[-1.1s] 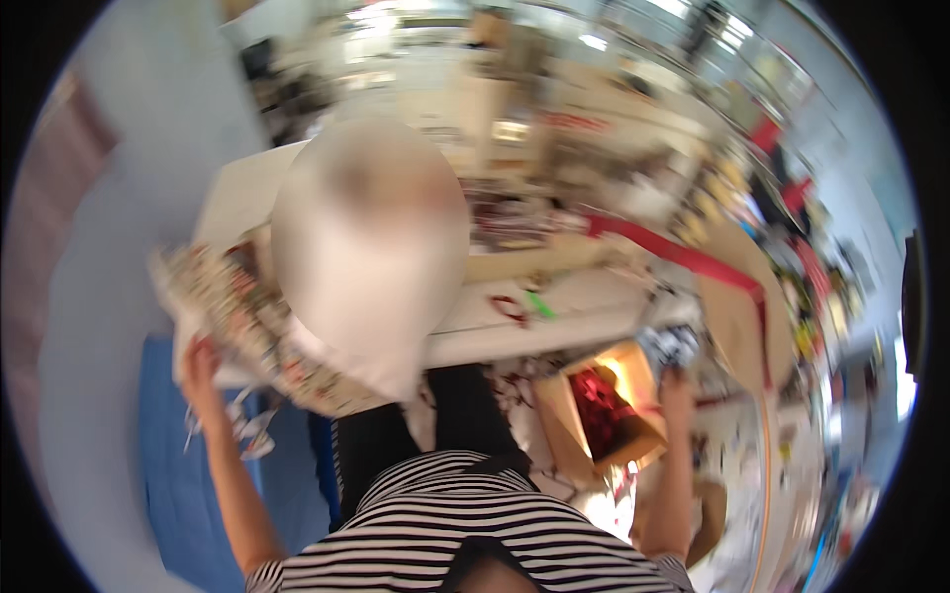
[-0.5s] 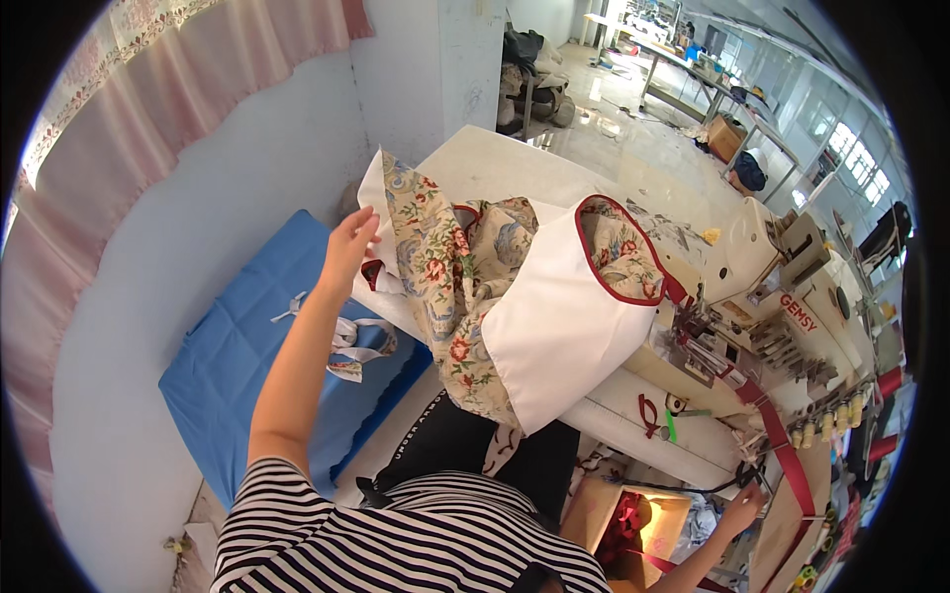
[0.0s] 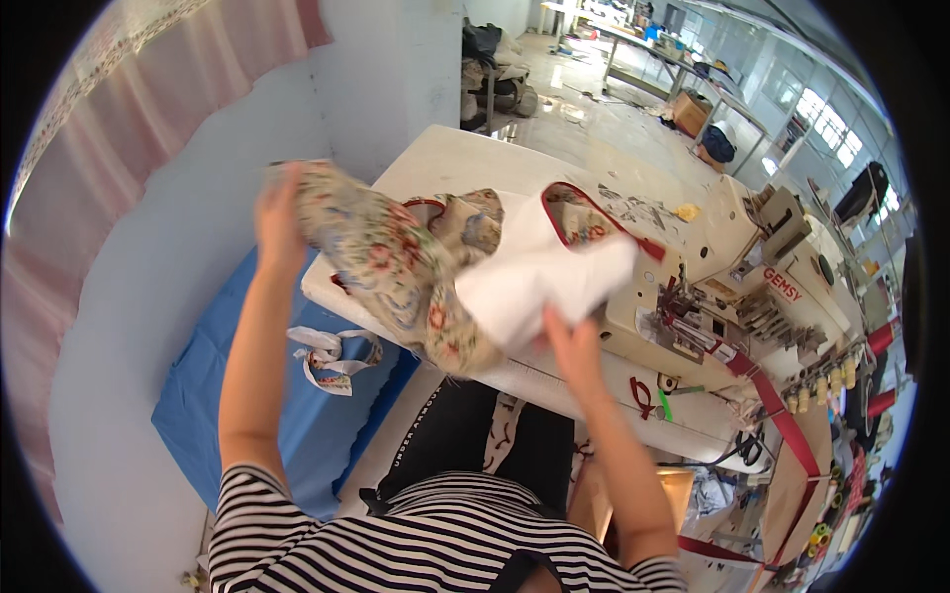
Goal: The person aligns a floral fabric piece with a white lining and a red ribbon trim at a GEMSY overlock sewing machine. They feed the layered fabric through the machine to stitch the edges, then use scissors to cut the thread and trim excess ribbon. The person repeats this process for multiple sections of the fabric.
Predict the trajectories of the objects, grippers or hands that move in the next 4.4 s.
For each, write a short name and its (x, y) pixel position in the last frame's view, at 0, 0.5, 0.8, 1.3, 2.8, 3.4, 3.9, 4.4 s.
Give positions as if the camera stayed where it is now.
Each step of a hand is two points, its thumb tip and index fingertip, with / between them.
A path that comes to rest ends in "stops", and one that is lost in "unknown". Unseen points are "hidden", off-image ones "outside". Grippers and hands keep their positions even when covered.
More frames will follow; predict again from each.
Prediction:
floral fabric piece with white lining and red trim: (453, 282) (463, 333) (475, 328) (494, 339) (562, 369) (566, 375) (570, 369) (562, 366)
left hand: (287, 171)/(303, 173) (497, 450)/(518, 434) (456, 502)/(464, 492) (511, 248)/(496, 239) (633, 322)/(642, 317) (634, 312)/(639, 307) (635, 305)/(636, 301) (629, 286)/(628, 279)
right hand: (552, 302)/(549, 294) (530, 386)/(510, 409) (505, 402)/(493, 404) (571, 461)/(590, 434) (622, 385)/(603, 387) (647, 375)/(632, 397) (654, 369)/(634, 383) (631, 371)/(618, 388)

